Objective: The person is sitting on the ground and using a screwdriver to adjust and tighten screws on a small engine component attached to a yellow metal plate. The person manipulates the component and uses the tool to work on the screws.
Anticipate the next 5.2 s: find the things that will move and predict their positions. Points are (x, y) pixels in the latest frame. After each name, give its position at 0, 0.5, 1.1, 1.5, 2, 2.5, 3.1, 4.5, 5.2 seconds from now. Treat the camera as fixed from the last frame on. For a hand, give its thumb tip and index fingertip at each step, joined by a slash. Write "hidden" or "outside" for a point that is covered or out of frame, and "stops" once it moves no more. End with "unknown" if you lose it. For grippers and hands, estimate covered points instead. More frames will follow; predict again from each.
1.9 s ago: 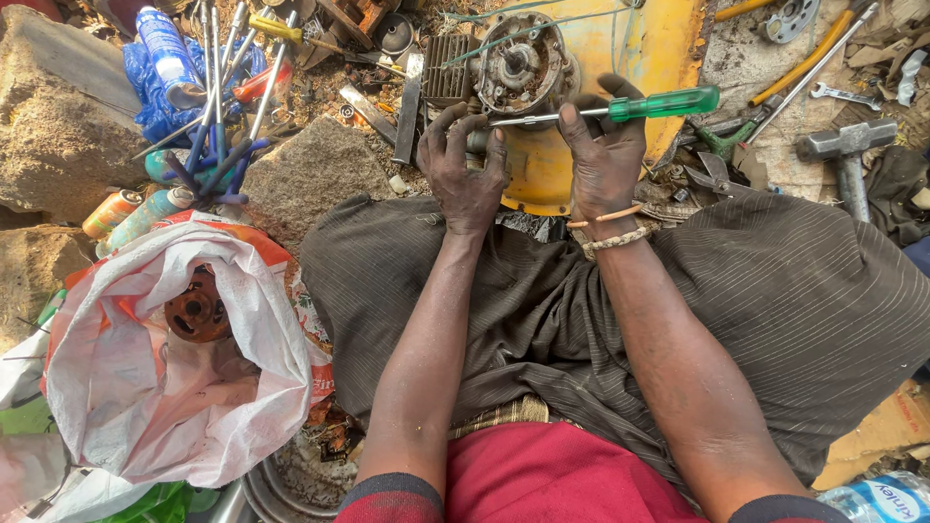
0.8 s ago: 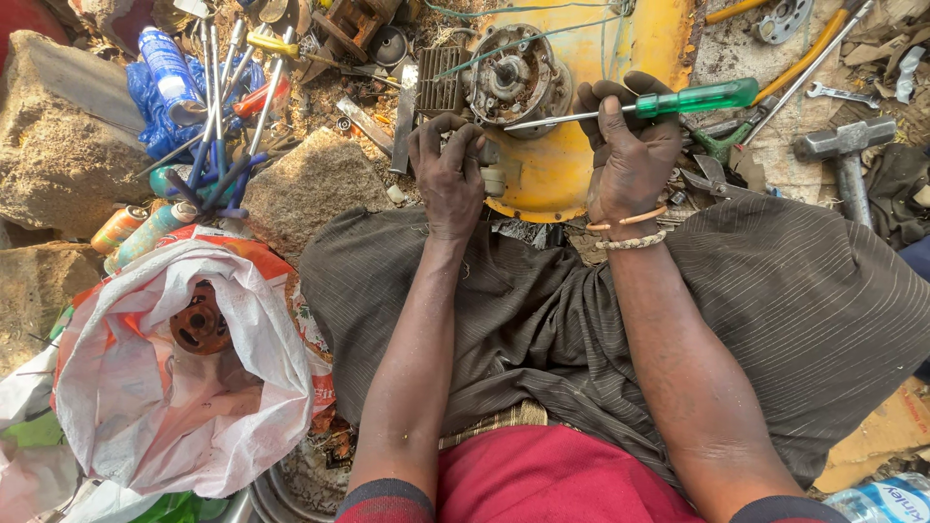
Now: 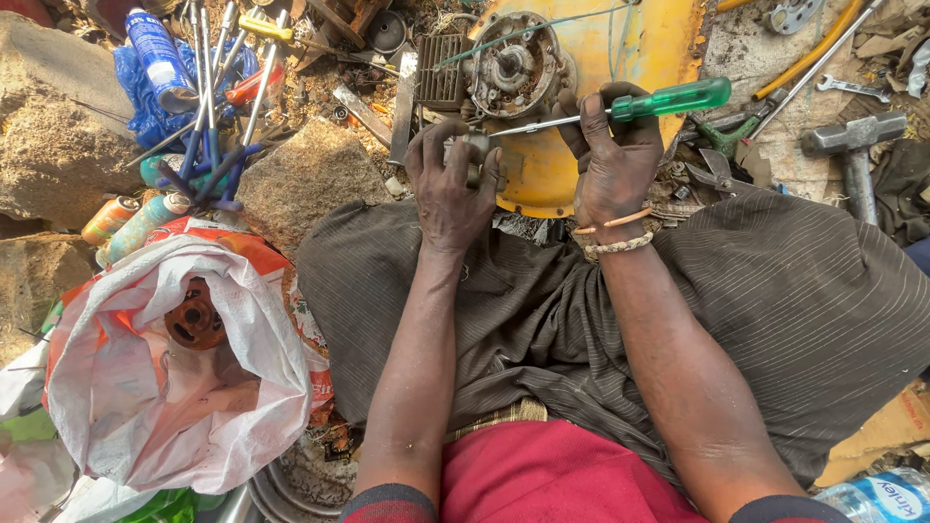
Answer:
green-handled screwdriver: (610, 112) (626, 108) (635, 110) (654, 119) (633, 193) (617, 178) (611, 160) (576, 23) (576, 6)
small engine with yellow blower housing: (570, 87) (571, 86) (565, 95) (565, 95) (558, 94) (554, 102) (559, 98) (475, 36) (483, 28)
small grey metal cover: (477, 145) (477, 144) (478, 143) (478, 143) (480, 147) (465, 141) (462, 143) (382, 35) (385, 27)
left hand: (502, 152)/(479, 146) (496, 129)/(485, 129) (170, 369)/(154, 376) (509, 196)/(444, 127) (479, 149)/(445, 107) (465, 148)/(441, 100) (489, 172)/(434, 107) (379, 16)/outside (374, 19)/outside
right hand: (591, 101)/(606, 91) (608, 96)/(623, 85) (657, 73)/(640, 71) (712, 74)/(695, 75) (652, 202)/(655, 182) (626, 191)/(627, 170) (615, 174)/(621, 161) (570, 62)/(562, 30) (577, 55)/(576, 23)

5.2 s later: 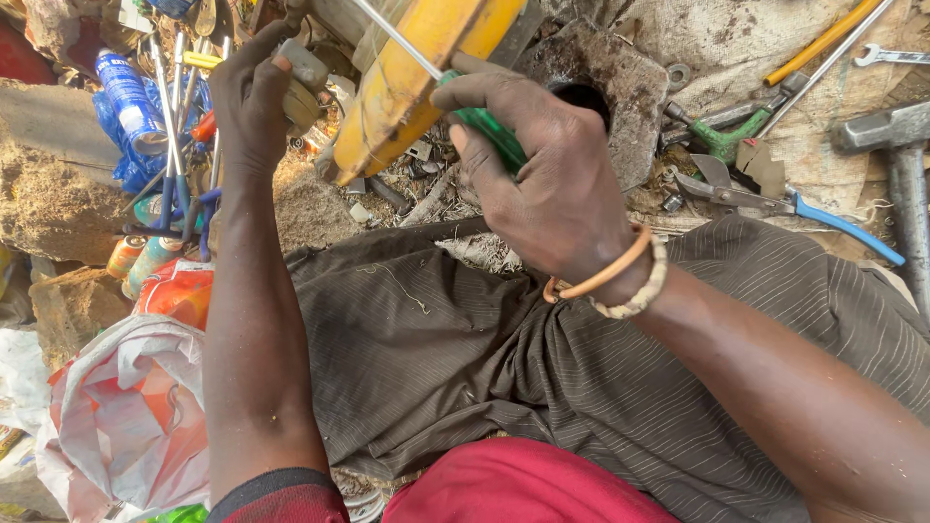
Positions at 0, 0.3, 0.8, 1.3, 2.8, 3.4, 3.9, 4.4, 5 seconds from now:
green-handled screwdriver: (442, 77) (498, 178) (456, 185) (446, 179) (463, 195) (457, 192) (433, 175) (479, 174) (466, 175)
small engine with yellow blower housing: (400, 58) (452, 92) (465, 93) (467, 98) (470, 127) (464, 126) (446, 122) (441, 116) (442, 126)
small grey metal cover: (304, 64) (341, 122) (341, 135) (343, 139) (364, 149) (366, 152) (370, 132) stops
left hand: (281, 66)/(290, 26) (335, 130)/(310, 81) (329, 150)/(309, 98) (330, 154)/(312, 105) (357, 162)/(338, 111) (356, 164)/(343, 109) (367, 138)/(354, 94) (368, 129)/(354, 90) (357, 132)/(346, 87)
right hand: (456, 131)/(444, 98) (514, 208)/(507, 168) (472, 224)/(463, 181) (456, 209)/(459, 180) (451, 208)/(477, 201) (455, 193)/(475, 187) (434, 168)/(483, 132) (506, 175)/(534, 160) (493, 184)/(515, 166)

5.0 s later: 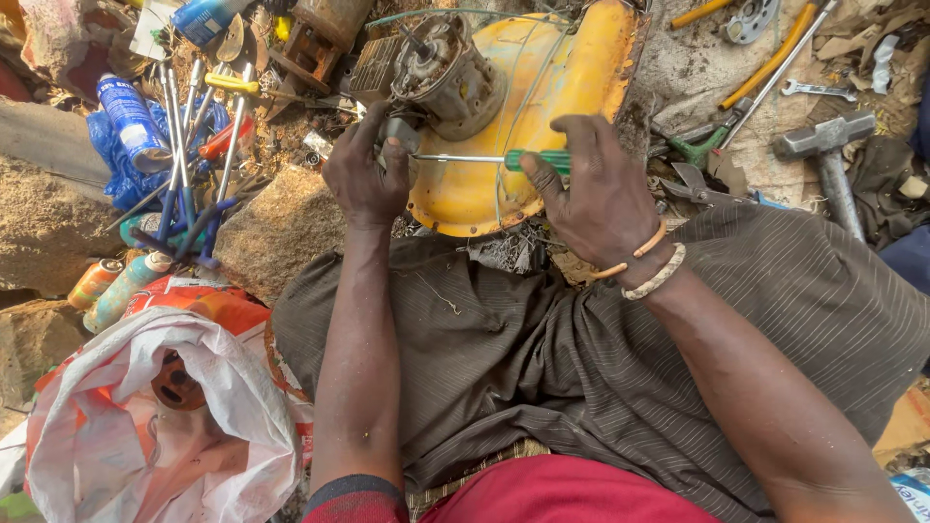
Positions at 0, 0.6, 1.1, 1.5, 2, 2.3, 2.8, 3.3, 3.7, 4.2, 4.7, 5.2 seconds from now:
green-handled screwdriver: (507, 160) (503, 162) (518, 139) (505, 135) (503, 134) (506, 130) (511, 134) (503, 135) (513, 124) (488, 153) (482, 157) (494, 136)
small engine with yellow blower housing: (497, 109) (500, 103) (486, 109) (457, 108) (461, 109) (462, 110) (463, 110) (464, 112) (464, 113) (473, 112) stops
small grey metal cover: (401, 135) (399, 131) (387, 134) (365, 134) (367, 134) (370, 135) stops
left hand: (396, 132)/(381, 99) (393, 130)/(379, 98) (380, 133)/(361, 103) (351, 133)/(335, 104) (354, 133)/(338, 105) (358, 136)/(342, 107) stops
right hand: (533, 166)/(551, 151) (545, 152)/(553, 133) (540, 154)/(555, 129) (529, 160)/(537, 132) (530, 162)/(536, 127) (528, 156)/(538, 125) (528, 159)/(529, 129) (510, 167)/(529, 136) (521, 154)/(535, 112) (505, 180)/(528, 155) (496, 183)/(515, 160) (504, 164)/(515, 147)

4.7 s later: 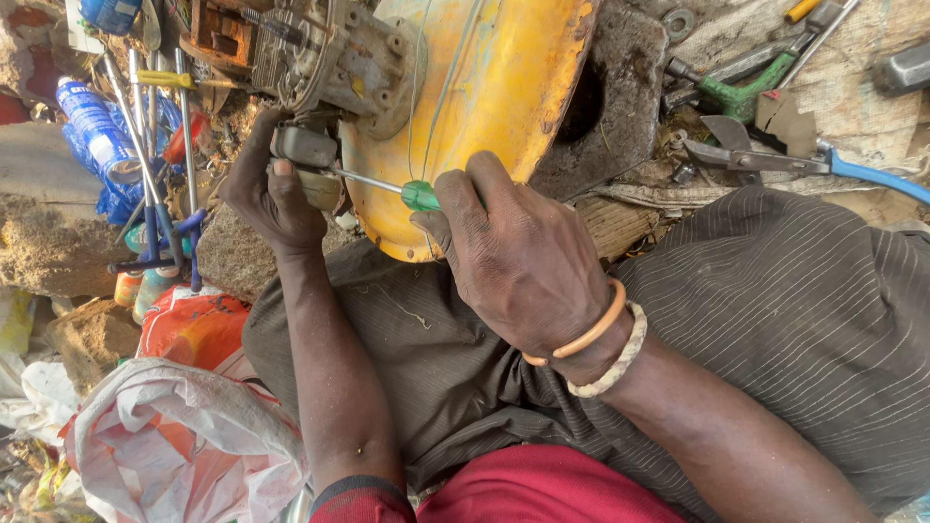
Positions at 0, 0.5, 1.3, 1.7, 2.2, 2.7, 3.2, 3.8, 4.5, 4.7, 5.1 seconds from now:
green-handled screwdriver: (404, 192) (394, 189) (423, 181) (409, 185) (412, 185) (406, 187) (401, 192) (415, 184) (403, 184) (407, 183) (418, 181)
right hand: (428, 222)/(449, 188) (415, 221)/(424, 200) (446, 214)/(470, 184) (438, 209)/(438, 197) (427, 225)/(440, 164) (439, 221)/(457, 188) (440, 216)/(437, 173) (437, 218)/(454, 176) (425, 228)/(442, 167) (422, 220)/(441, 183) (441, 195)/(456, 160)

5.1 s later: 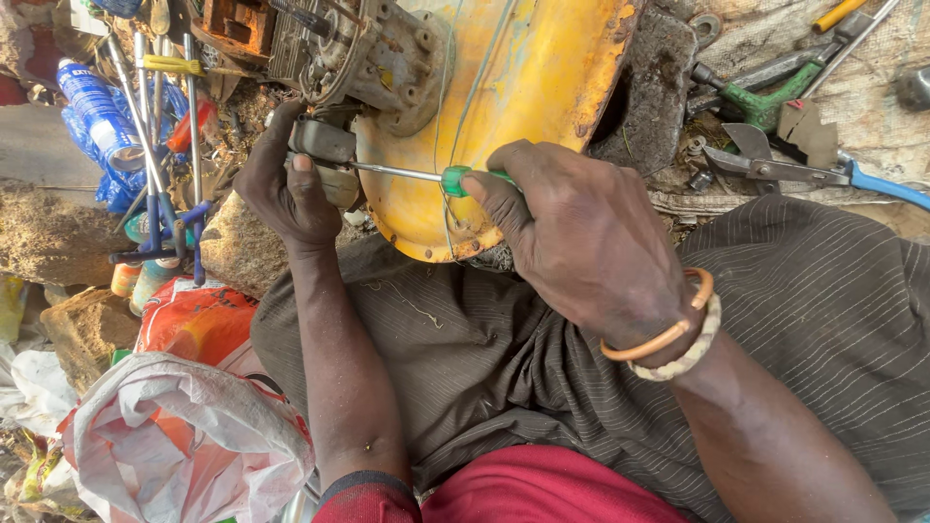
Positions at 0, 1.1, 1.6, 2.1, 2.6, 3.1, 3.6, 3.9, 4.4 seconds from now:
green-handled screwdriver: (443, 179) (499, 183) (471, 208) (415, 163) (535, 167) (504, 212) (485, 178) (472, 154) (557, 185)
small engine with yellow blower housing: (450, 84) (519, 99) (526, 96) (524, 93) (536, 83) stops
small grey metal cover: (325, 141) (403, 164) (424, 149) (422, 157) (489, 175) (507, 245) hidden hidden hidden
left hand: (299, 159)/(288, 104) (394, 175)/(369, 110) (363, 136)/(388, 103) (388, 137)/(418, 99) (399, 127)/(416, 87) (410, 124)/(428, 99) (417, 122)/(439, 86) (413, 117)/(430, 75) (371, 139)/(389, 117)
right hand: (467, 194)/(483, 158) (482, 213)/(506, 212) (465, 232)/(487, 213) (411, 190)/(430, 163) (489, 196)/(511, 175) (493, 267)/(501, 223) unknown

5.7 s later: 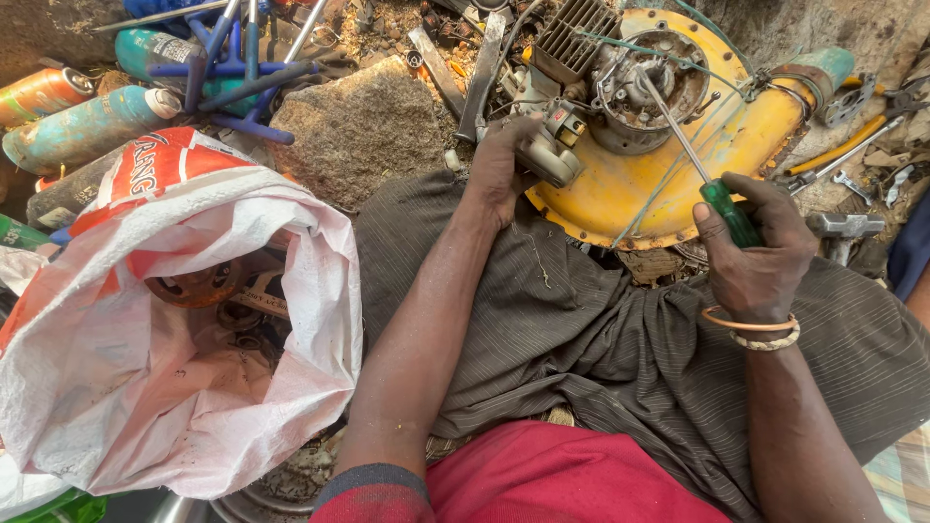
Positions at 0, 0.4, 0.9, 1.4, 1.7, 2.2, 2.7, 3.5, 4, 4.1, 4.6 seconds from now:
green-handled screwdriver: (706, 180) (704, 112) (522, 50) (517, 44) (522, 39) (527, 39) (500, 50) (533, 70) (512, 89) (515, 82) (525, 93)
small engine with yellow blower housing: (676, 123) (671, 120) (630, 134) (622, 133) (619, 133) (620, 136) (632, 147) (640, 131) (643, 125) (644, 117) (651, 121)
left hand: (533, 119)/(527, 113) (484, 99)/(513, 94) (523, 97)/(520, 100) (529, 97)/(525, 92) (527, 95)/(523, 90) (528, 97)/(524, 90) (549, 192)/(529, 114) (575, 194)/(553, 120) (566, 193)/(561, 127) (564, 195)/(559, 131) (581, 189)/(565, 131)
right hand: (700, 204)/(727, 183) (727, 151)/(805, 96) (551, 29)/outside (543, 26)/outside (557, 33)/outside (561, 34)/outside outside outside/(556, 20) outside/(543, 3) outside outside/(575, 42)

